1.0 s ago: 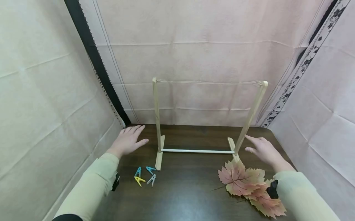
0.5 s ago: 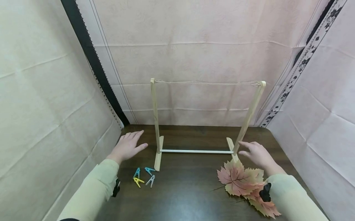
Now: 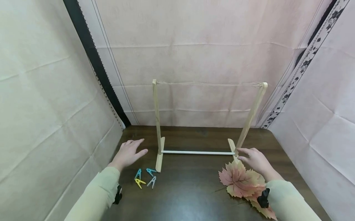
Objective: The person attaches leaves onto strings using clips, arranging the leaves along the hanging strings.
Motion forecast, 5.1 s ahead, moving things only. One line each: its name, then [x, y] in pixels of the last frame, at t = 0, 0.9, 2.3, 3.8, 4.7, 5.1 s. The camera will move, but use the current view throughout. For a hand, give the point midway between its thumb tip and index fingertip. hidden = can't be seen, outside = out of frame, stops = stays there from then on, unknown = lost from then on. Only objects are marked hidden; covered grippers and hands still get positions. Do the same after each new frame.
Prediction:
pale gray-blue clip: [153, 182] [153, 182] [152, 182] [149, 172] [144, 154] [142, 148]
orange maple leaf: [237, 180] [237, 180] [235, 177] [235, 175] [233, 178] [228, 177]
left hand: [145, 144] [146, 159] [152, 186] [147, 174] [143, 152] [141, 146]
right hand: [236, 153] [230, 166] [223, 191] [218, 185] [219, 160] [217, 154]

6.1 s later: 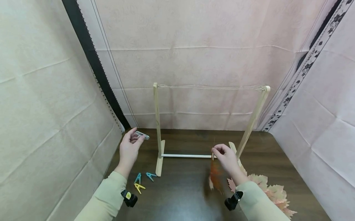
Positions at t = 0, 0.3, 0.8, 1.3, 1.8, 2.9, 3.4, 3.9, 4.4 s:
pale gray-blue clip: [143, 135] [142, 129] [141, 108] [138, 98] [143, 89] [166, 77] [167, 80] [172, 83] [173, 84]
orange maple leaf: [215, 176] [211, 165] [204, 152] [198, 146] [193, 142] [180, 134] [175, 128] [172, 125] [169, 122]
left hand: [139, 131] [139, 124] [139, 104] [137, 93] [143, 83] [166, 71] [168, 74] [172, 76] [174, 78]
right hand: [212, 150] [210, 145] [206, 135] [201, 128] [196, 124] [181, 113] [175, 106] [172, 104] [171, 100]

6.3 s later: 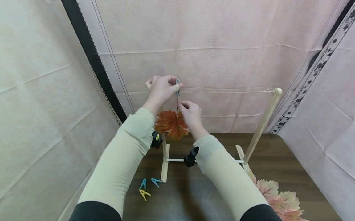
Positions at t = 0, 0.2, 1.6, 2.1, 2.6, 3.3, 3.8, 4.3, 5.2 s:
left hand: [179, 83] [179, 83] [158, 97] [154, 109] [152, 122] [150, 142] [151, 152] [153, 165] [157, 182]
right hand: [177, 103] [180, 103] [219, 118] [224, 124] [225, 130] [230, 145] [232, 153] [236, 161] [235, 171]

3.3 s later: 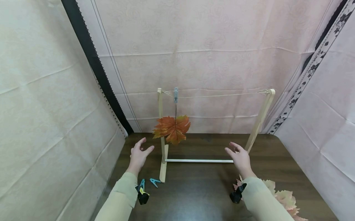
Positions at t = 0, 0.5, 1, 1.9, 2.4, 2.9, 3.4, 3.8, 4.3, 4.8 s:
turquoise clip: [154, 182] [154, 182] [154, 182] [154, 182] [158, 183] [156, 186] [153, 186] [154, 185] [164, 187] [164, 188]
left hand: [149, 142] [150, 151] [152, 165] [155, 181] [156, 187] [156, 188] [153, 188] [152, 189] [161, 190] [163, 190]
right hand: [227, 145] [229, 152] [233, 160] [232, 170] [235, 172] [238, 176] [240, 178] [240, 179] [240, 180] [239, 182]

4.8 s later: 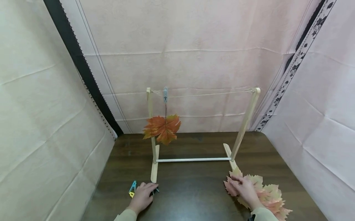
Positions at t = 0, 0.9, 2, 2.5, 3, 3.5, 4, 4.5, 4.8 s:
turquoise clip: [156, 189] [157, 192] [157, 187] [155, 178] [152, 171] [148, 162] [140, 151] [137, 141] [137, 139]
orange maple leaf: [242, 186] [243, 184] [243, 184] [243, 184] [243, 183] [236, 173] [229, 165] [222, 156] [221, 153]
left hand: [155, 191] [160, 193] [160, 188] [158, 177] [154, 170] [149, 161] [141, 149] [136, 137] [135, 134]
right hand: [229, 179] [226, 190] [229, 201] [225, 188] [228, 174] [231, 159] [230, 150] [224, 140] [222, 138]

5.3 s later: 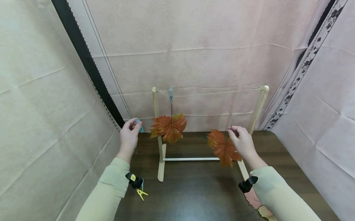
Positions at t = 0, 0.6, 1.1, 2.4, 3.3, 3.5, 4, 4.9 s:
turquoise clip: [139, 125] [137, 110] [135, 99] [171, 78] [189, 89] [189, 90] [187, 90] [190, 92]
orange maple leaf: [224, 148] [220, 143] [217, 141] [201, 137] [191, 134] [188, 132] [186, 129] [187, 128]
left hand: [138, 120] [135, 105] [134, 93] [169, 72] [188, 82] [189, 83] [186, 82] [190, 85]
right hand: [228, 130] [225, 124] [223, 121] [203, 112] [192, 110] [189, 108] [186, 105] [189, 105]

